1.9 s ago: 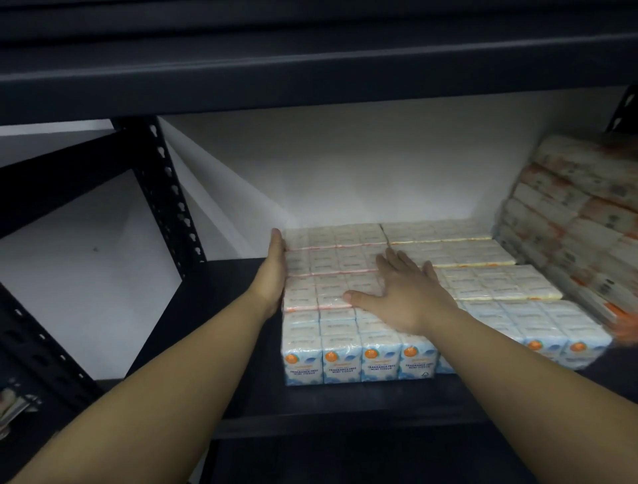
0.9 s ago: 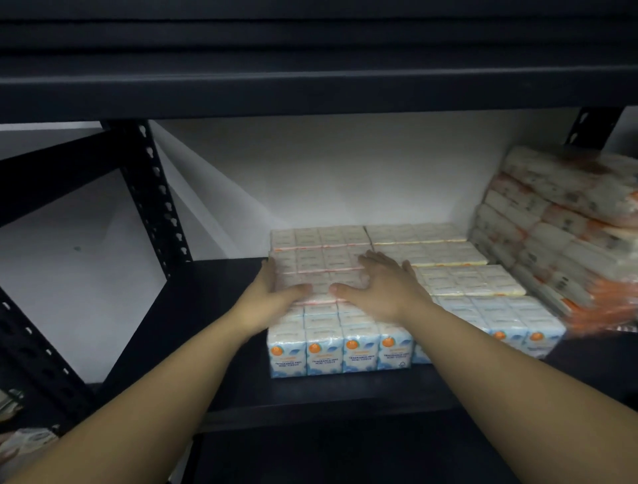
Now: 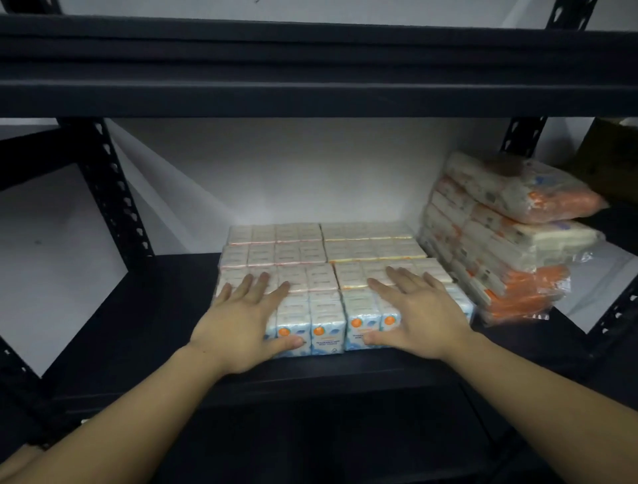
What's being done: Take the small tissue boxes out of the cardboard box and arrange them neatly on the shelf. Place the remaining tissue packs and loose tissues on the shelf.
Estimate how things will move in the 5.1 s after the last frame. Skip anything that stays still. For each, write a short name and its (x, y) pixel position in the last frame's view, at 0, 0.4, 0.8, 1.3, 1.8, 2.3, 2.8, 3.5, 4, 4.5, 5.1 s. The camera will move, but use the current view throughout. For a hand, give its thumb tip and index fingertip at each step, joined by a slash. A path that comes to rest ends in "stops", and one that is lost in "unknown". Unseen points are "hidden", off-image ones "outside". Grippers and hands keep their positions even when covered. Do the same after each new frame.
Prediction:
left hand: (302, 337)/(287, 276) (300, 341)/(286, 280) (292, 336)/(284, 276) (299, 333)/(284, 274) (296, 415)/(291, 376) outside outside outside outside outside outside
right hand: (367, 334)/(370, 274) (361, 340)/(367, 278) (356, 332)/(365, 273) (355, 337)/(364, 271) (372, 395)/(371, 364) outside outside outside outside outside outside

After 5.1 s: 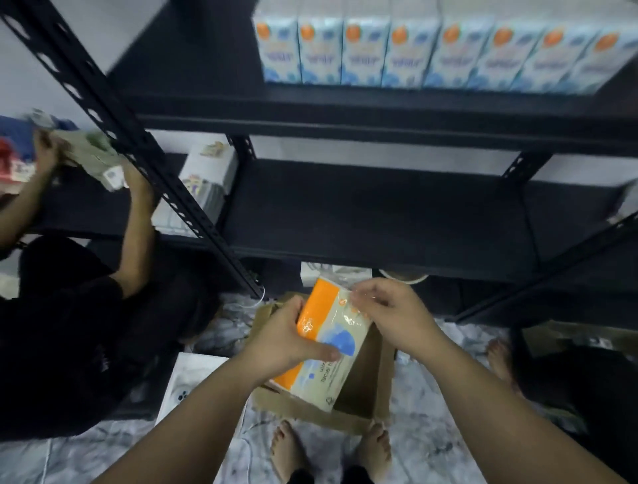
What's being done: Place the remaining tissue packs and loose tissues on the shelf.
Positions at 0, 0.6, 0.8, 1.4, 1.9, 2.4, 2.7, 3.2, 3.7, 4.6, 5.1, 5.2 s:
flat orange and cream tissue pack: (324, 342) (310, 198) (273, 128) (187, 26) (211, 52) (214, 49) (217, 48) (224, 42) outside outside stops
left hand: (339, 360)/(316, 320) (334, 261)/(279, 146) (279, 188)/(240, 69) (186, 56)/outside (212, 75)/(192, 18) (221, 48)/(193, 14) (220, 27)/(202, 11) (236, 33)/(210, 3) outside outside outside outside
right hand: (351, 293)/(349, 293) (341, 174)/(341, 178) (310, 103)/(313, 109) outside outside outside outside outside outside outside outside outside

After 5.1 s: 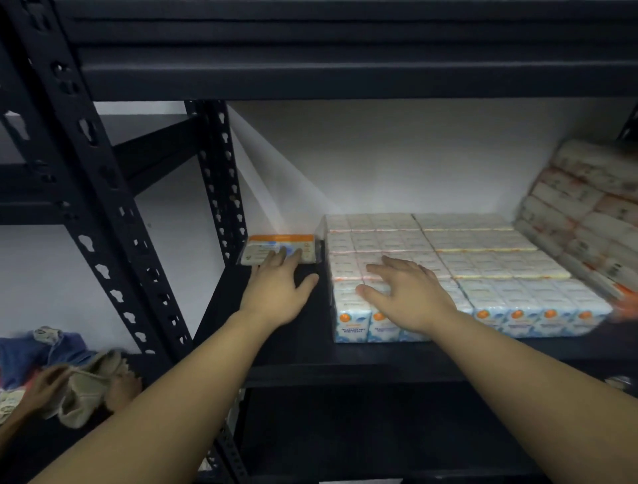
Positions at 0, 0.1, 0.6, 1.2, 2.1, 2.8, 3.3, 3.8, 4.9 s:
small blue pocket tissue pack: hidden hidden hidden outside outside outside outside outside (273, 385)
small blue pocket tissue pack: hidden hidden outside outside outside outside outside outside (335, 373)
left hand: (314, 272)/(298, 245) (328, 279)/(310, 245) (442, 395)/(426, 347) outside outside outside outside outside (292, 375)/(278, 354)
right hand: (359, 283)/(366, 263) (361, 277)/(370, 260) (478, 370)/(472, 344) outside outside outside outside outside (328, 380)/(338, 346)

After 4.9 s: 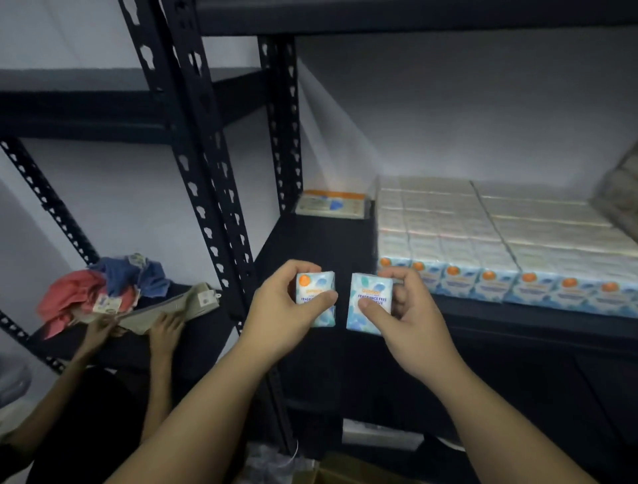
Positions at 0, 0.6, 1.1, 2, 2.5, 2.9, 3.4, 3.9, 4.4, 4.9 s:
small blue pocket tissue pack: (316, 297) (307, 267) (312, 249) (308, 225) (308, 225) (308, 225) (308, 225) (308, 225) (311, 220) (314, 217)
small blue pocket tissue pack: (370, 302) (355, 272) (368, 254) (389, 237) (377, 241) (363, 242) (347, 266) (346, 267) (344, 258) (339, 235)
left hand: (333, 294)/(322, 276) (315, 264)/(299, 250) (317, 261)/(313, 243) (389, 267)/(379, 228) (372, 262)/(372, 243) (363, 256)/(362, 240) (342, 271)/(332, 267) (330, 261)/(322, 251) (321, 240)/(314, 223) (319, 233)/(317, 223)
right hand: (363, 304)/(376, 278) (351, 274)/(365, 252) (363, 256)/(378, 234) (385, 231)/(402, 222) (385, 234)/(384, 220) (369, 227)/(377, 225) (364, 254)/(363, 243) (352, 270)/(355, 250) (346, 265)/(348, 250) (339, 239)/(342, 230)

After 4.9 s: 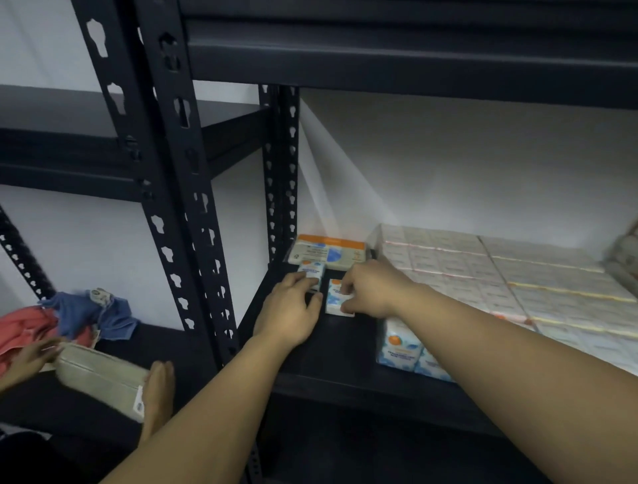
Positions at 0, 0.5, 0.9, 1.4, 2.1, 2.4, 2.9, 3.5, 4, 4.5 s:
small blue pocket tissue pack: (340, 297) (341, 284) stops
left hand: (317, 292)/(314, 278) (318, 292)/(317, 282) (318, 291)/(318, 285) (319, 293)/(317, 276) (336, 348)/(331, 320) (410, 444)/(400, 404) outside outside outside outside
right hand: (340, 303)/(343, 290) (341, 289)/(341, 274) (339, 287)/(338, 272) (346, 269)/(351, 259) (428, 367)/(426, 333) (503, 468)/(488, 418) outside outside outside outside

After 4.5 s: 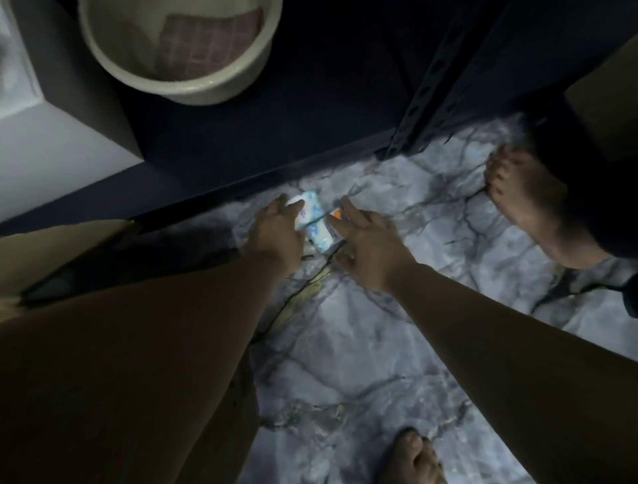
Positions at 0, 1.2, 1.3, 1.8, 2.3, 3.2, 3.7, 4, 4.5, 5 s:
small blue pocket tissue pack: (326, 231) outside hidden hidden hidden hidden hidden hidden hidden hidden
right hand: (337, 251)/(331, 211) outside unknown

